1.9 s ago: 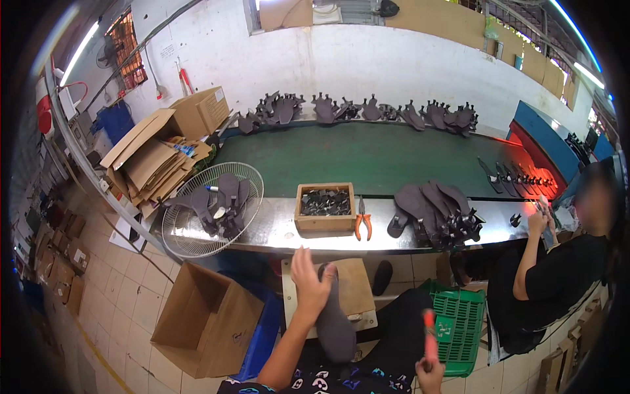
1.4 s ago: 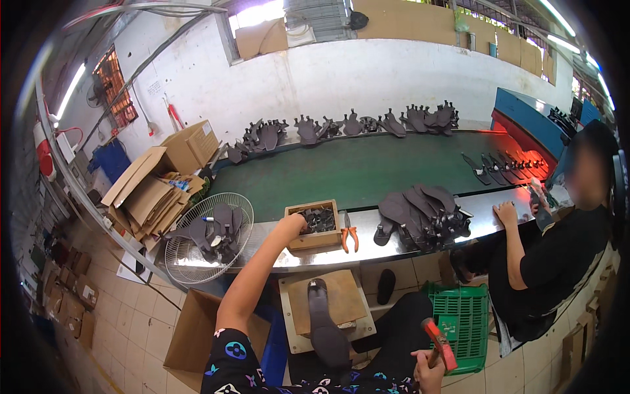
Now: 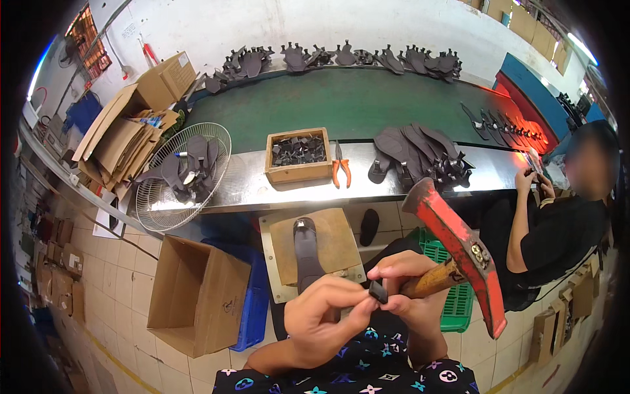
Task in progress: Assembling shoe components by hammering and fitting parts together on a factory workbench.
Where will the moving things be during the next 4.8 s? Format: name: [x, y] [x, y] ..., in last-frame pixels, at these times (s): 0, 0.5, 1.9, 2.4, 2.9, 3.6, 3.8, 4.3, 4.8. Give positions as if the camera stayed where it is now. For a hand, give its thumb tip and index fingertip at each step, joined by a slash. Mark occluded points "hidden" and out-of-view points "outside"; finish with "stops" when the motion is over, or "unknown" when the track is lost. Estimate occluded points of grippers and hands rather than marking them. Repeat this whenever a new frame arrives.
red-headed hammer with wooden handle: [448, 271] [377, 225] [331, 241] [349, 251] [382, 246] [333, 246] stops
dark heeled shoe sole: [308, 262] [314, 272] [332, 271] [331, 273] [332, 275] [335, 344] [338, 348] [333, 379] [333, 377]
small black heel tip: [378, 292] [339, 240] hidden [310, 232] [310, 232] hidden hidden hidden hidden
left hand: [369, 300]/[366, 294] [315, 229]/[299, 213] [310, 239]/[311, 227] [318, 248]/[277, 205] [321, 257]/[298, 214] [341, 316]/[348, 318] [341, 315]/[353, 324] [359, 355]/[365, 372] [363, 365]/[367, 379]
right hand: [378, 307]/[381, 268] [344, 247]/[344, 237] [336, 266]/[335, 230] [342, 279]/[339, 237] [364, 260]/[355, 256] [338, 260]/[327, 242] [355, 290]/[330, 299] [374, 350]/[360, 331] [379, 355]/[379, 339]

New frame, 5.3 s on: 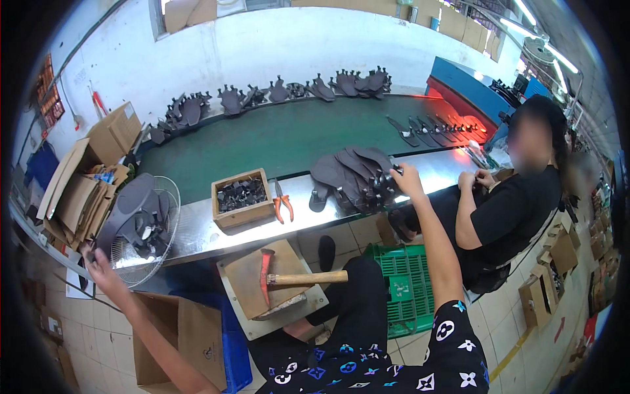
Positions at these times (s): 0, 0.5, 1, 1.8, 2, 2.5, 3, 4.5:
red-headed hammer with wooden handle: [291, 280] [291, 280] [332, 289] [384, 294] [372, 263] [371, 274] [352, 272] [264, 256]
dark heeled shoe sole: [120, 215] [112, 245] stops
dark heeled shoe sole: [377, 161] [276, 217] [272, 297] [274, 287] [274, 287] [274, 287] [274, 287] [293, 304]
small black heel tip: hidden hidden hidden hidden [255, 194] [309, 294] [302, 308] hidden
left hand: [95, 250]/[89, 246] [268, 263]/[235, 229] [269, 273]/[246, 260] [252, 189]/[252, 185] [256, 196]/[255, 193] [308, 304]/[308, 297] [308, 311]/[290, 300] [266, 269]/[260, 258]
right hand: [393, 167]/[403, 165] [294, 235]/[282, 235] [342, 299]/[349, 275] [371, 304]/[372, 289] [352, 275]/[347, 267] [311, 302]/[306, 285] [312, 311]/[307, 301] [273, 268]/[264, 254]

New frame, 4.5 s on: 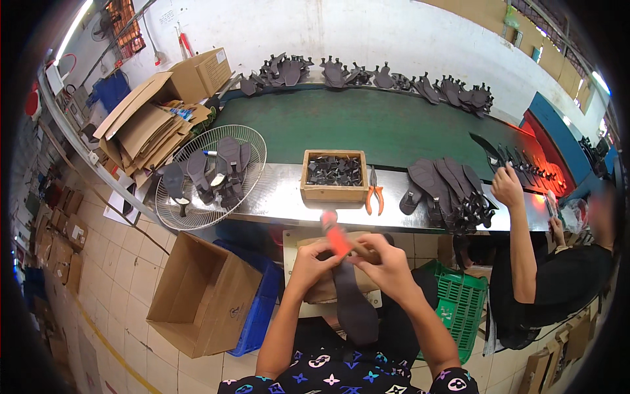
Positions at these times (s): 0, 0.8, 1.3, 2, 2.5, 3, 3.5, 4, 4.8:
red-headed hammer with wooden handle: [346, 243] [414, 261] [465, 284] [350, 266] [355, 269] stops
dark heeled shoe sole: [351, 298] [351, 297] [352, 295] [347, 375] outside outside outside [381, 390] [442, 346]
left hand: [339, 256]/[337, 243] [346, 270]/[323, 226] [345, 276]/[313, 225] [364, 355]/[374, 353] outside outside [392, 375]/[397, 371] [396, 370]/[393, 373] [427, 326]/[454, 318]
right hand: [355, 260]/[352, 243] [398, 295]/[399, 275] [404, 302]/[406, 287] [360, 301]/[347, 281] [397, 389]/[391, 374] outside/[384, 378] [403, 362]/[390, 347] [428, 348]/[390, 337] [457, 326]/[462, 317]

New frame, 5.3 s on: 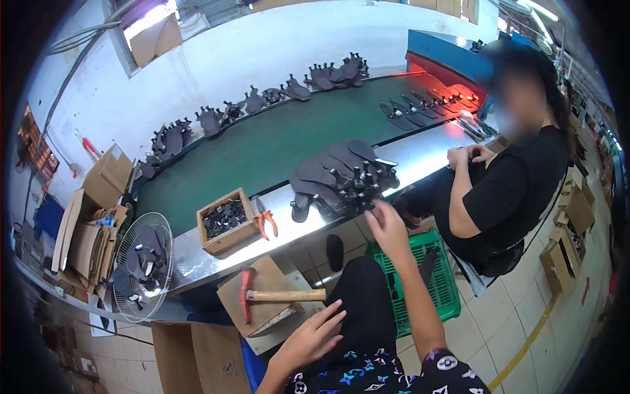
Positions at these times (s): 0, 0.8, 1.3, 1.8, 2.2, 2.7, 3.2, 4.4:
red-headed hammer with wooden handle: [271, 295] [271, 295] [428, 310] [415, 289] [339, 280] [311, 307] [268, 253] [246, 286]
dark heeled shoe sole: hidden [248, 329] [257, 313] [257, 313] [257, 313] [257, 313] [267, 308] [285, 323]
small black heel tip: hidden hidden hidden [224, 203] [274, 291] [291, 332] [260, 277] hidden
left hand: [340, 339]/[344, 312] [236, 313]/[219, 297] [233, 230]/[226, 218] [223, 205]/[221, 200] [264, 301]/[257, 291] [276, 337]/[271, 326] [247, 268]/[236, 262] [256, 288]/[249, 278]
right hand: [369, 220]/[378, 206] [284, 308]/[294, 258] [412, 304]/[411, 314] [396, 293]/[393, 303] [302, 296]/[297, 286] [281, 343]/[280, 326] [263, 281]/[261, 277] [260, 286]/[249, 279]

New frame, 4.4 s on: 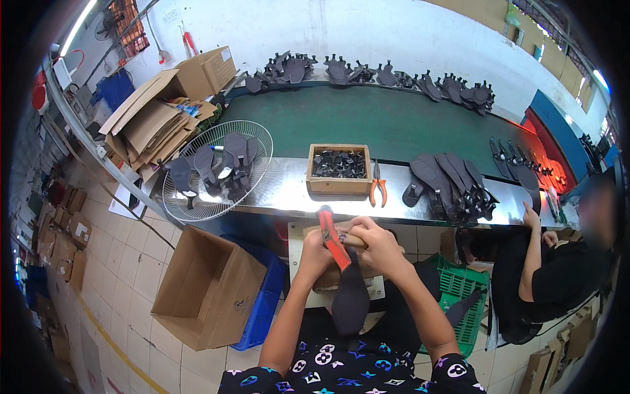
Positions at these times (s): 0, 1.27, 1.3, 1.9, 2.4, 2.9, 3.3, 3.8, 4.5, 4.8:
red-headed hammer with wooden handle: [343, 239] [424, 272] [389, 259] [400, 224] [358, 264] stops
dark heeled shoe sole: [350, 291] [350, 286] [350, 286] [352, 289] [350, 364] [353, 388] outside [370, 380] [357, 368] [362, 370]
left hand: [346, 245]/[343, 233] [348, 259]/[316, 213] [347, 260]/[316, 214] [351, 261]/[354, 245] [366, 335]/[377, 343] [383, 370]/[389, 385] [381, 390]/[385, 391] [381, 352]/[388, 344] [366, 333]/[372, 342] [368, 337]/[358, 350]
right hand: [354, 246]/[349, 233] [386, 268]/[390, 235] [375, 270]/[380, 234] [398, 251]/[401, 223] [375, 315]/[365, 300] [402, 369]/[392, 350] [403, 383]/[399, 366] [390, 339]/[372, 332] [381, 324]/[361, 306] [374, 325]/[360, 316]

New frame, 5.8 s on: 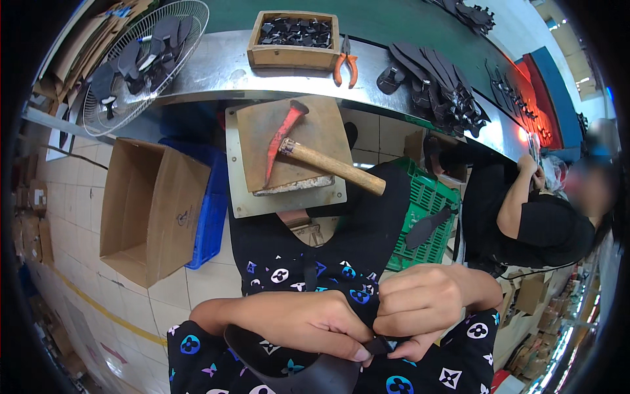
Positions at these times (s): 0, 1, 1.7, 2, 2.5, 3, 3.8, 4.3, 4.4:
red-headed hammer with wooden handle: [316, 159] [316, 159] [316, 159] [316, 159] [316, 159] [316, 159] [316, 159] [316, 159] [336, 173]
dark heeled shoe sole: [320, 372] [347, 344] [336, 323] [346, 309] [336, 302] [423, 233] hidden hidden hidden
dark heeled shoe sole: hidden hidden hidden hidden hidden hidden [448, 52] [241, 234] [274, 224]
left hand: [367, 354]/[361, 359] [361, 308]/[364, 297] [348, 269]/[337, 290] [352, 260]/[346, 270] [356, 248]/[355, 260] [419, 210]/[419, 183] [363, 170]/[349, 103] [245, 223]/[188, 151] [265, 178]/[227, 128]
right hand: [386, 350]/[381, 327] [361, 289]/[341, 268] [369, 268]/[336, 230] [364, 248]/[338, 230] [390, 233]/[353, 219] [435, 234]/[447, 220] [445, 42]/[441, 53] [341, 184]/[347, 160] [365, 196]/[367, 185]

